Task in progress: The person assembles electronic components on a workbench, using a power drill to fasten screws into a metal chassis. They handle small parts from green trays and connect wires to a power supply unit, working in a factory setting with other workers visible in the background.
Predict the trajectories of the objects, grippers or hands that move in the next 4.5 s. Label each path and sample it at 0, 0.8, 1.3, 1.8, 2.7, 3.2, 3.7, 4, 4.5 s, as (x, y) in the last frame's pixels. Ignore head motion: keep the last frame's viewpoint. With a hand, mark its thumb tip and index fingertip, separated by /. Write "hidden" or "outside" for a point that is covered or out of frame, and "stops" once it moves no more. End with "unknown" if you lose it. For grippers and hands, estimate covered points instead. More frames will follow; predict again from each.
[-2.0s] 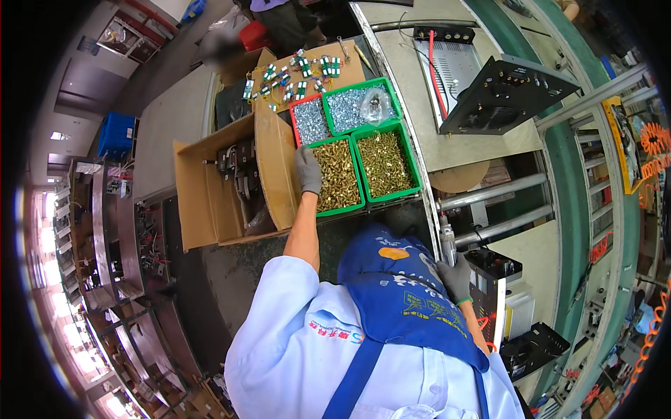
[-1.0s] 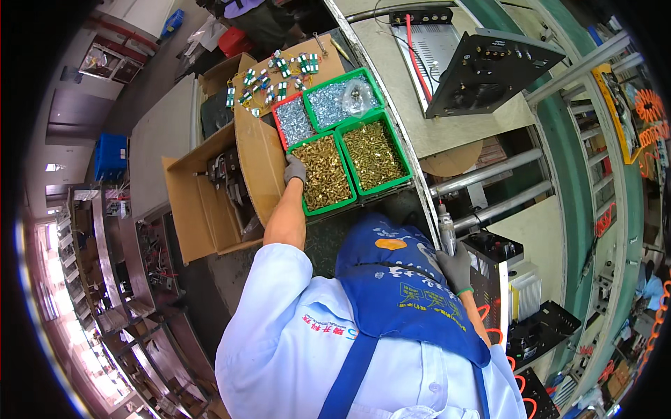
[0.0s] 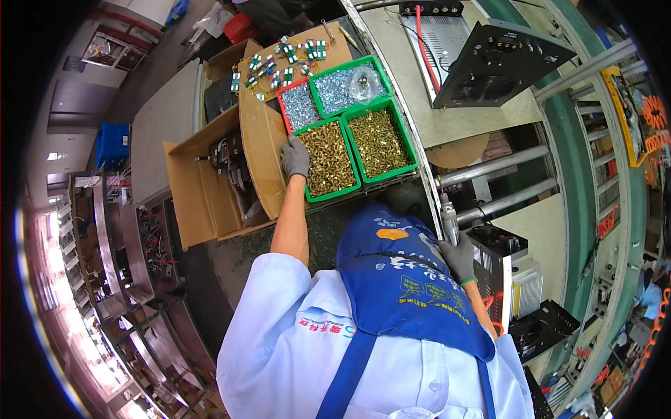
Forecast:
left hand: (291, 135)/(284, 142) (290, 130)/(294, 146) (297, 125)/(285, 135) (338, 161)/(347, 171) (354, 193)/(347, 169) (333, 183)/(312, 168) (340, 197)/(318, 181) (337, 203)/(315, 186) (335, 161)/(319, 144)

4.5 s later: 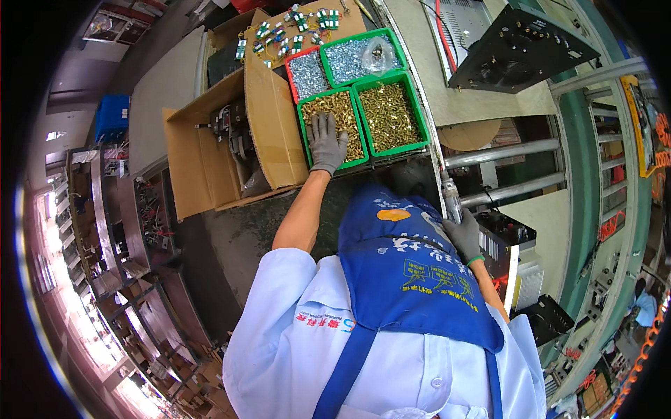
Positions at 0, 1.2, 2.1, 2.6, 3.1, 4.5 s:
silver pneumatic screwdriver: (452, 200) (449, 202) (429, 214) (425, 229) (426, 234) (444, 264)
left hand: (343, 132)/(327, 114) (362, 162)/(351, 133) (356, 117)/(335, 99) (343, 97)/(317, 91) unknown
right hand: (447, 220)/(456, 213) (443, 221)/(451, 214) (421, 236)/(432, 232) (414, 248)/(426, 246) (416, 255)/(428, 250) (430, 280)/(440, 275)

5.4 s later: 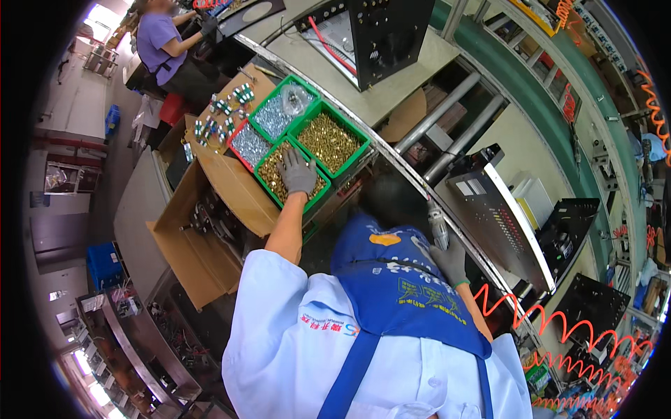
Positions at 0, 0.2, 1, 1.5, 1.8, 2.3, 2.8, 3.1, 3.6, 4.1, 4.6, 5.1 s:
left hand: (313, 160)/(294, 148) (313, 156)/(294, 147) (312, 169)/(291, 157) (330, 194)/(319, 176) (331, 193)/(319, 174) (336, 200)/(323, 179) (308, 181)/(279, 174) (300, 177)/(272, 175) (292, 154)/(268, 150) (284, 150)/(262, 150) (290, 153)/(269, 153) (318, 190)/(302, 177)

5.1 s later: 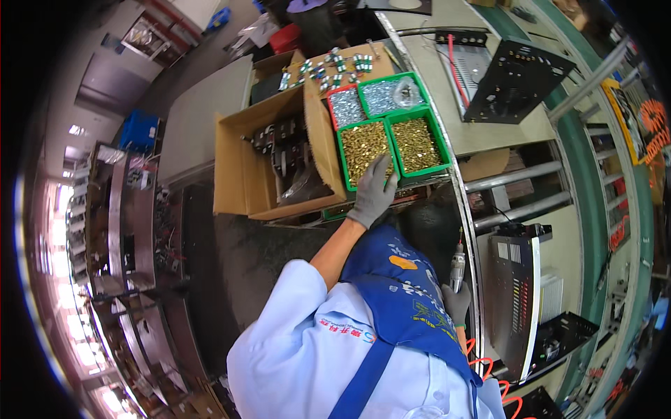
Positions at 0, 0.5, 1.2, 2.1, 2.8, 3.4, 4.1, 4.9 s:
silver pneumatic screwdriver: (457, 269) (444, 260) (418, 247) (410, 244) (419, 256) (411, 256) (402, 247) (408, 249)
small dark transformer with metal leads: (283, 162) (283, 162) (283, 162) (287, 155) (287, 182) (288, 177) (288, 181) (286, 188)
left hand: (393, 175)/(387, 156) (287, 170)/(288, 174) (283, 157)/(285, 157) (299, 152)/(285, 153) (297, 187)/(289, 179) (292, 184)/(287, 178) (304, 173)/(298, 178) (305, 162)/(309, 155)
right hand: (447, 286)/(453, 287) (435, 279)/(440, 280) (407, 265)/(417, 264) (401, 263)/(412, 261) (408, 274)/(418, 273) (400, 273)/(411, 274) (388, 262)/(400, 265) (394, 265)/(406, 266)

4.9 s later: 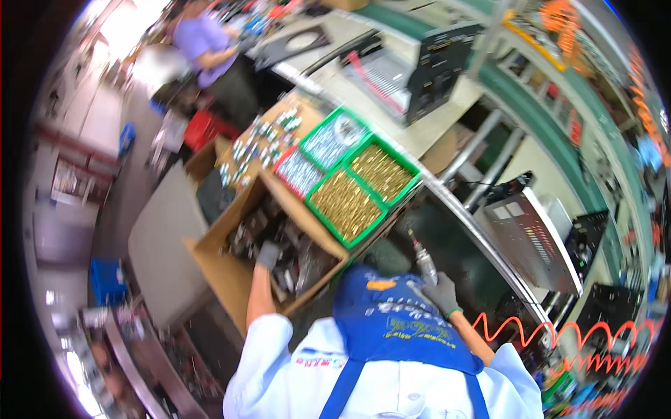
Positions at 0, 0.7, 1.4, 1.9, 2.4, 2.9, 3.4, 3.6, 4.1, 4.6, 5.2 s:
silver pneumatic screwdriver: (426, 265) (430, 262) (433, 270) (435, 276) (452, 264) (497, 270) (497, 269) (494, 269) (488, 271) (483, 279) (480, 280)
small dark transformer with metal leads: (284, 277) (284, 270) hidden hidden (243, 283) (298, 259) (462, 152) (508, 148) (494, 218) (485, 234) (484, 238)
left hand: (287, 244)/(286, 235) (295, 275)/(292, 275) (293, 242)/(288, 241) (308, 247)/(306, 254) (251, 269)/(254, 274) (330, 264)/(314, 234) (472, 172)/(475, 139) (510, 159)/(522, 142) (505, 205)/(519, 221) (503, 216)/(510, 234) (504, 216)/(509, 236)
right hand: (424, 285)/(433, 280) (431, 281)/(437, 276) (427, 288)/(436, 285) (425, 296)/(433, 294) (446, 283)/(451, 280) (489, 281)/(489, 283) (489, 278)/(489, 281) (487, 276)/(487, 279) (482, 274)/(481, 280) stops

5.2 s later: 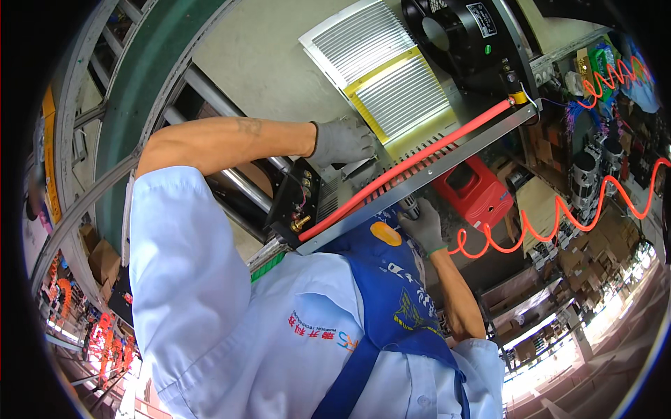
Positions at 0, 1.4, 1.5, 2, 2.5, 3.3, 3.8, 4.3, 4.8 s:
silver pneumatic screwdriver: (409, 206) (406, 202) (405, 200) (400, 182) (400, 177) (415, 184) (408, 190) (415, 190) (419, 188)
left hand: (329, 157)/(362, 149) (334, 158)/(365, 149) (333, 156)/(365, 148) (333, 223)/(333, 201) (476, 366)/(480, 362) (300, 307)/(298, 304) (305, 291)/(295, 292) (303, 292)/(298, 295) (300, 304)/(296, 301)
right hand: (400, 216)/(411, 206) (397, 212)/(408, 204) (397, 211)/(408, 202) (399, 203)/(406, 191) (401, 202)/(404, 191) (424, 204)/(428, 193) (416, 208)/(420, 198) (421, 209)/(425, 200) (425, 206)/(429, 196)

